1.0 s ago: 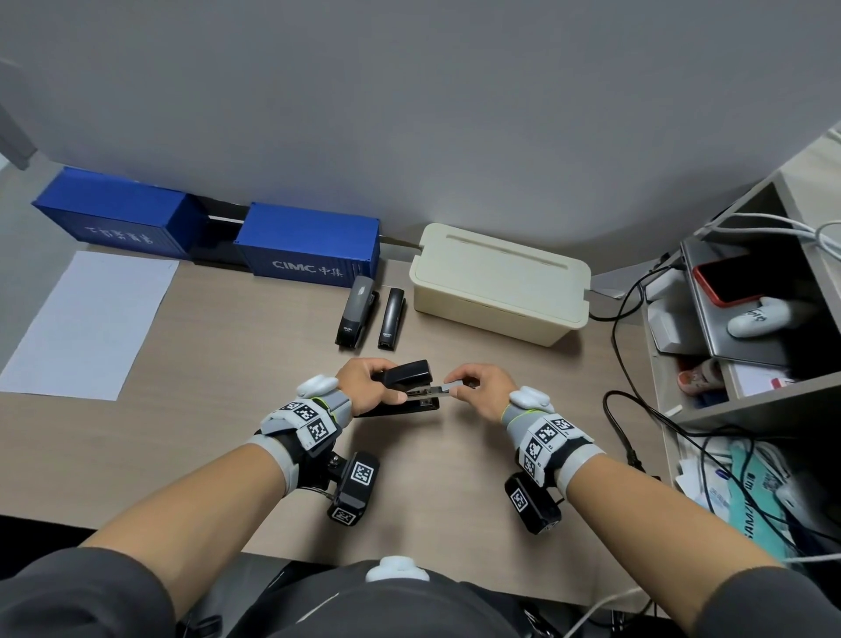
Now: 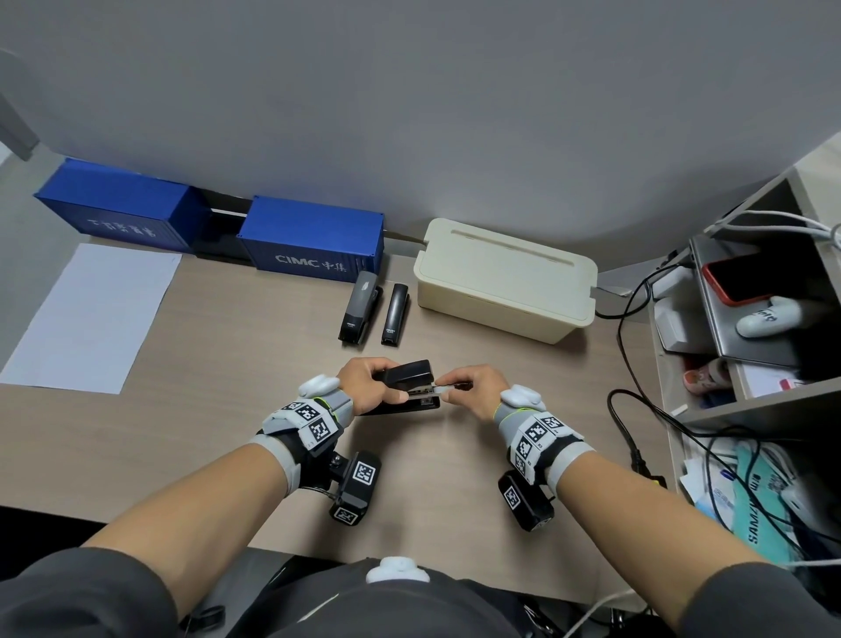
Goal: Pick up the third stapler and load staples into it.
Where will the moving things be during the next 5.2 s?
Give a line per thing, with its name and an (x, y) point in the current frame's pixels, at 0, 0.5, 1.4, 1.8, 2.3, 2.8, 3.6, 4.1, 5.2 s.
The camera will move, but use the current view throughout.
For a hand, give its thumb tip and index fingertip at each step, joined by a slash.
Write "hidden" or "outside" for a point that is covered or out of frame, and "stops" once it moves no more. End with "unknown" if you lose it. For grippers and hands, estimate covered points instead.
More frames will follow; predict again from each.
black stapler with sliding metal tray: (402, 388) (388, 389) (386, 386) (387, 383) (386, 378) (381, 350) (299, 295) (321, 294) (320, 297)
strip of staples: hidden (489, 395) (451, 372) (446, 377) hidden hidden hidden hidden hidden
left hand: (404, 400)/(408, 378) (390, 405)/(392, 382) (389, 401)/(389, 378) (389, 397)/(390, 375) (386, 392)/(387, 370) (390, 359)/(380, 339) (308, 301)/(307, 298) (330, 304)/(318, 290) (359, 316)/(352, 295)
right hand: (440, 395)/(436, 385) (484, 401)/(500, 390) (454, 380)/(446, 372) (447, 378)/(443, 373) (455, 367)/(455, 355) (412, 377)/(405, 347) (401, 324)/(406, 338) (379, 317)/(407, 310) (386, 325)/(402, 325)

